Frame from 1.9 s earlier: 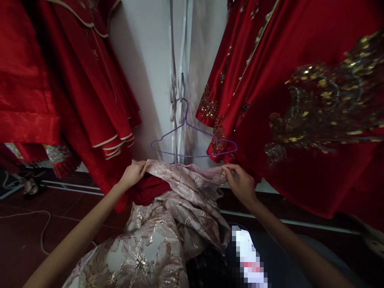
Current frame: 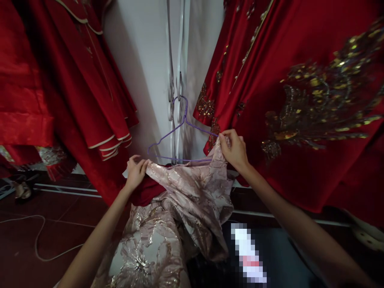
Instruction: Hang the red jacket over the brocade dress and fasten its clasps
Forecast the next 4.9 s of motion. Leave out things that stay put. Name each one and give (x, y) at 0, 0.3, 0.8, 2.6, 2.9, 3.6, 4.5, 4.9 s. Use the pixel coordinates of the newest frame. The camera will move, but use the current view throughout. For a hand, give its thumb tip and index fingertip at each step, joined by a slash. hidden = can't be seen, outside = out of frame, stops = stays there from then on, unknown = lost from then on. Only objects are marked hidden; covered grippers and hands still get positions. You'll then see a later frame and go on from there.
red jacket with clasps: (147, 190) (147, 190) (147, 190) (153, 165) (150, 164) (147, 164) (179, 146) (184, 148)
purple wire hanger: (185, 132) (185, 131) (184, 131) (185, 132) (183, 132) (182, 121) stops
left hand: (148, 163)/(148, 163) (141, 160)/(143, 160) (149, 145)/(151, 145) (162, 137)/(161, 140) (159, 135)/(161, 138) (158, 135)/(161, 138) (155, 139)/(156, 140) (160, 141)/(161, 142)

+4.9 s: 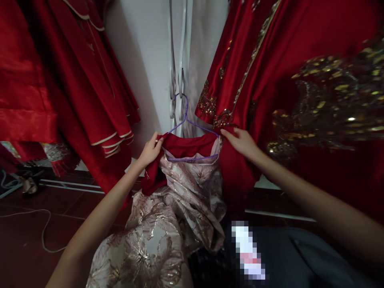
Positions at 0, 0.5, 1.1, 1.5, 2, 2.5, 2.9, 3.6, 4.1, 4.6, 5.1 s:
red jacket with clasps: (189, 147) (188, 148) (187, 155) (185, 155) (185, 155) (185, 155) (185, 156) (185, 156) (185, 164) stops
left hand: (164, 140)/(165, 141) (161, 144)/(160, 143) (184, 164)/(185, 157) (187, 164)/(182, 159) (187, 167)/(186, 165) (189, 169)/(188, 166) (191, 169)/(191, 168) (192, 170)/(195, 170) (175, 170)/(178, 168) (165, 172)/(167, 172) (170, 176)/(175, 173)
right hand: (220, 132)/(221, 139) (199, 158)/(202, 162) (189, 167)/(190, 163) (192, 167)/(192, 160) (193, 165)/(193, 160) (194, 164)/(193, 159) (195, 165)/(193, 159) (196, 167)/(193, 159) (209, 178)/(216, 174) (213, 197)/(210, 181) (179, 177)/(187, 172)

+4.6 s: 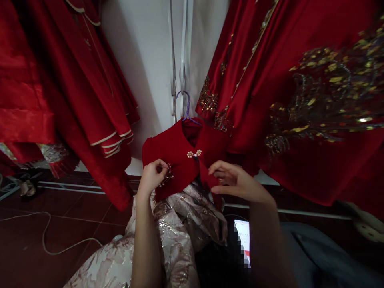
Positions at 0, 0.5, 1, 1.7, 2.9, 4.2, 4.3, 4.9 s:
left hand: (165, 170)/(167, 169) (171, 173)/(175, 170) (174, 173)/(176, 169) (170, 173)/(171, 168) (173, 171)/(174, 168) unknown
right hand: (214, 191)/(211, 176) (180, 174)/(187, 169) (180, 171)/(181, 168) (183, 169)/(183, 167) (180, 171)/(179, 169) (197, 185)/(196, 180) (197, 186)/(196, 181) (196, 192)/(195, 187)

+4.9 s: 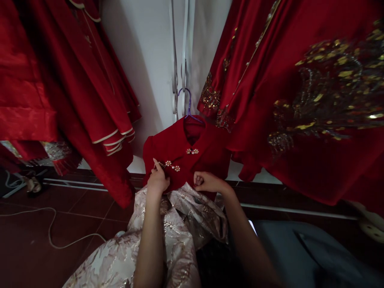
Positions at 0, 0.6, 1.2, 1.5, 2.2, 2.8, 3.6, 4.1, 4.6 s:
left hand: (168, 178)/(155, 160) (166, 169)/(163, 164) (181, 177)/(182, 169) (181, 174)/(181, 171) (183, 175)/(183, 172) (182, 175)/(183, 173) (182, 181)/(182, 178) (175, 166)/(175, 162) (183, 181)/(182, 177)
right hand: (198, 190)/(196, 185) (199, 179)/(200, 178) (191, 174)/(192, 167) (187, 173)/(189, 168) (188, 172)/(190, 167) (187, 172)/(188, 166) (193, 175)/(192, 173) (194, 170)/(193, 169) (187, 179)/(189, 170)

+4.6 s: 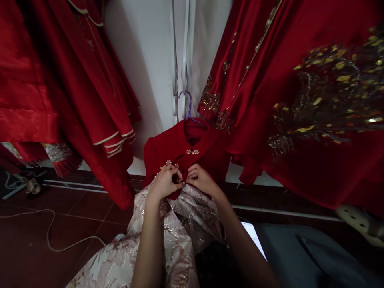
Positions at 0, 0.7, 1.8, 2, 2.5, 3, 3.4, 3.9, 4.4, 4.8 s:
left hand: (183, 183)/(182, 179) (183, 185)/(182, 183) (183, 186)/(182, 183) (182, 184)/(181, 183) (176, 173)/(179, 174) (173, 169)/(174, 167) (174, 167)/(176, 166) (175, 167)/(176, 167) (175, 167)/(175, 167) (183, 158)/(181, 158)
right hand: (187, 181)/(189, 172) (187, 181)/(191, 173) (188, 180)/(191, 172) (187, 180)/(191, 173) (189, 180)/(193, 173) (200, 192)/(200, 183) (198, 192)/(199, 183) (198, 191)/(199, 182) (197, 191)/(198, 183) (204, 200)/(202, 191)

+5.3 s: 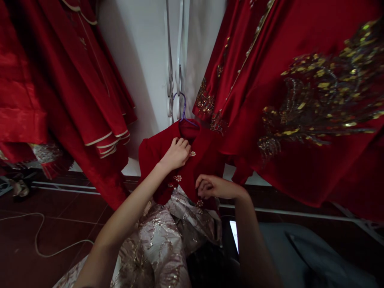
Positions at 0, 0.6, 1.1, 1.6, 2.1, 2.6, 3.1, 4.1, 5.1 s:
pink brocade dress: (167, 227) (167, 227) (167, 227) (167, 227) (175, 210) (178, 209) (177, 213) (181, 212) (179, 209)
red jacket with clasps: (181, 166) (179, 168) (174, 141) (173, 142) (143, 186) (146, 188) stops
purple wire hanger: (184, 118) (184, 118) (184, 118) (184, 118) (184, 118) (184, 118) (184, 118) (184, 118) (185, 129)
left hand: (192, 155)/(190, 154) (186, 153)/(186, 152) (142, 139)/(140, 131) (140, 140)/(141, 139) (138, 175)/(137, 169) (156, 140)/(154, 147) (151, 161)/(149, 163) (187, 170)/(190, 168) (145, 155)/(147, 157)
right hand: (199, 196)/(198, 189) (186, 133)/(186, 129) (200, 141)/(206, 137) (200, 139)/(206, 140) (224, 142)/(222, 146) (224, 136)/(222, 137) (223, 164)/(221, 165) (236, 135)/(234, 136) (221, 129)/(222, 134)

